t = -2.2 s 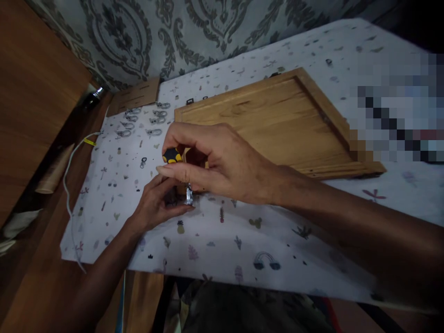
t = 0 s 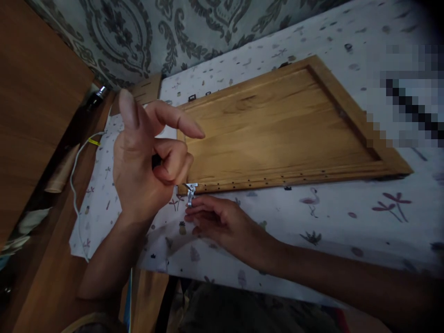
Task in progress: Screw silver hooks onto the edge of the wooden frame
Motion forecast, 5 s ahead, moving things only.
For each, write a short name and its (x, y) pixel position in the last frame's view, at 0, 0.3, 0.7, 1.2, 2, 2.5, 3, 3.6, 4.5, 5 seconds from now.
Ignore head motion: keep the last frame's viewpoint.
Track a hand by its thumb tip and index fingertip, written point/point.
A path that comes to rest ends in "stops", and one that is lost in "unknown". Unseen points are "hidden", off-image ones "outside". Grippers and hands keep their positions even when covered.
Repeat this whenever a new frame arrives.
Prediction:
yellow and black screwdriver: (158, 162) (158, 162) hidden (158, 168) (159, 168) (170, 159) (168, 165) (157, 166) (156, 169) (175, 178)

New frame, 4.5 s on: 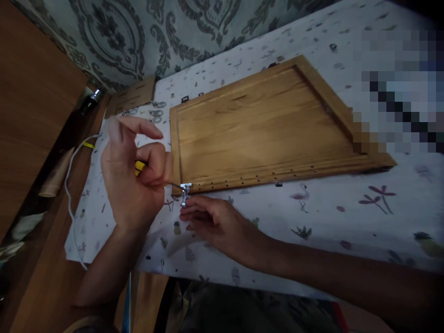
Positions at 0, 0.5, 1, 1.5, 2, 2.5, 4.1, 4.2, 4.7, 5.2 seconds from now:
yellow and black screwdriver: (142, 167) (162, 176) (146, 168) (143, 165) (142, 174) (154, 175) (136, 178) (139, 178) (145, 183) hidden
left hand: (123, 95)/(159, 141) (159, 119)/(150, 151) (112, 101)/(162, 149) (106, 101)/(151, 143) (135, 114)/(155, 166) (138, 138)/(146, 195) (117, 148)/(136, 185) (132, 141)/(146, 183) (136, 148)/(144, 185) (186, 208)/(186, 183)
right hand: (189, 227)/(180, 214) (188, 224)/(181, 215) (190, 225)/(181, 216) (189, 224)/(181, 213) (189, 224)/(180, 213) (191, 223)/(181, 215) (192, 222)/(182, 216) (192, 223)/(182, 218) (189, 221)/(183, 212) (205, 202)/(195, 202)

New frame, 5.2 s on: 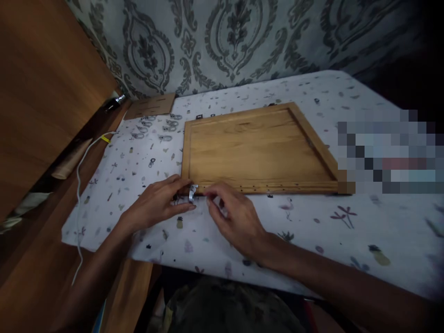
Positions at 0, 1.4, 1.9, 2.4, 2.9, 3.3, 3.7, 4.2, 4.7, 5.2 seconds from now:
yellow and black screwdriver: hidden (156, 216) (193, 214) (222, 212) (222, 212) (221, 213) (219, 214) (218, 217) (243, 206) (251, 181)
silver metal hook: hidden hidden hidden hidden hidden hidden hidden (133, 137) (159, 139) (208, 184)
left hand: (192, 204)/(193, 184) (233, 261)/(222, 261) (203, 186)/(212, 181) (134, 132)/(129, 129) (135, 136)/(131, 133) (136, 141)/(133, 137) (136, 143)/(134, 138) (135, 141)/(131, 135) (148, 142)/(151, 146) (200, 199)/(194, 198)
right hand: (211, 199)/(202, 199) (190, 232)/(171, 212) unknown

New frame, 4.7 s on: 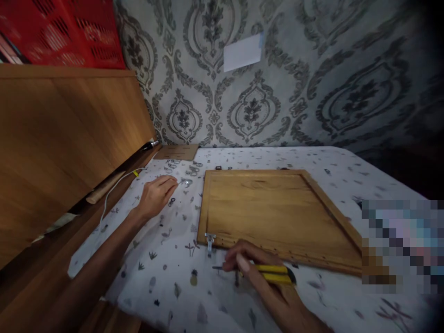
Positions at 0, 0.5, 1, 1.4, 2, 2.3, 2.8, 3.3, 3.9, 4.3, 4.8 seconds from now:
yellow and black screwdriver: (268, 274) (276, 248) (291, 278) (263, 280) (252, 258) (253, 254) (243, 253) (252, 248) (253, 276) (245, 285) (242, 285)
silver metal hook: (185, 183) (232, 240) (234, 257) (239, 257) (236, 246) (234, 243) (227, 244) (230, 241) (224, 244) (222, 247) (221, 249)
left hand: (175, 185)/(177, 187) (225, 255)/(217, 251) (235, 248)/(222, 246) (243, 236)/(236, 238) (228, 250)/(228, 235) (223, 245)/(227, 232) (221, 249)/(223, 235) (230, 252)/(222, 237) (224, 259)/(222, 237) (220, 260)/(219, 241) (221, 259)/(223, 244)
right hand: (234, 251)/(224, 265) (243, 236)/(234, 227) (250, 269)/(254, 273) (237, 274)/(248, 290) (228, 264)/(241, 270) (225, 262)/(237, 264) (224, 263)/(233, 263) (237, 252)/(238, 258) (261, 275)/(242, 269) (254, 280)/(227, 250) (252, 281)/(225, 248)

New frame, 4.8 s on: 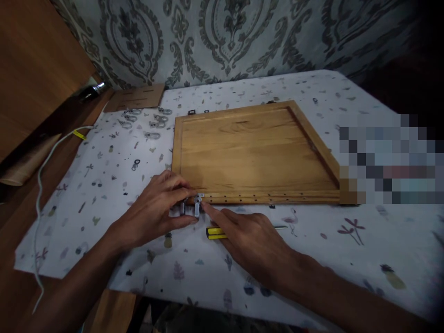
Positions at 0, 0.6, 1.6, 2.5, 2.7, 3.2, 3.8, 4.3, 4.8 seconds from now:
yellow and black screwdriver: (219, 233) (216, 236) (216, 235) (270, 186) (310, 151) (239, 152) (233, 157) (225, 164) (225, 165)

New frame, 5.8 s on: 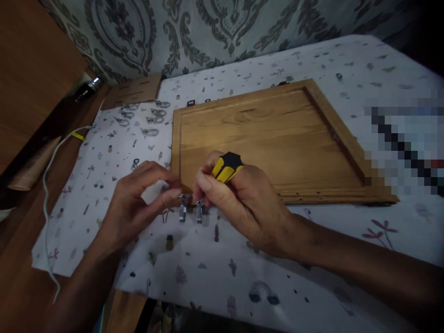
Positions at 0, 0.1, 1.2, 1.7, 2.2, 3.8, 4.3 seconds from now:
yellow and black screwdriver: (224, 169) (224, 169) (216, 179) (217, 186) (224, 184) (228, 183) (230, 183)
left hand: (181, 190)/(179, 190) (159, 170)/(156, 180) (127, 148)/(129, 158) (89, 132)/(87, 130) (115, 134)/(110, 129) unknown
right hand: (188, 175)/(198, 202) (189, 173)/(199, 199) (182, 184)/(197, 207) (176, 191)/(196, 207) (186, 190)/(197, 210) (198, 193)/(206, 205) (194, 195)/(206, 204)

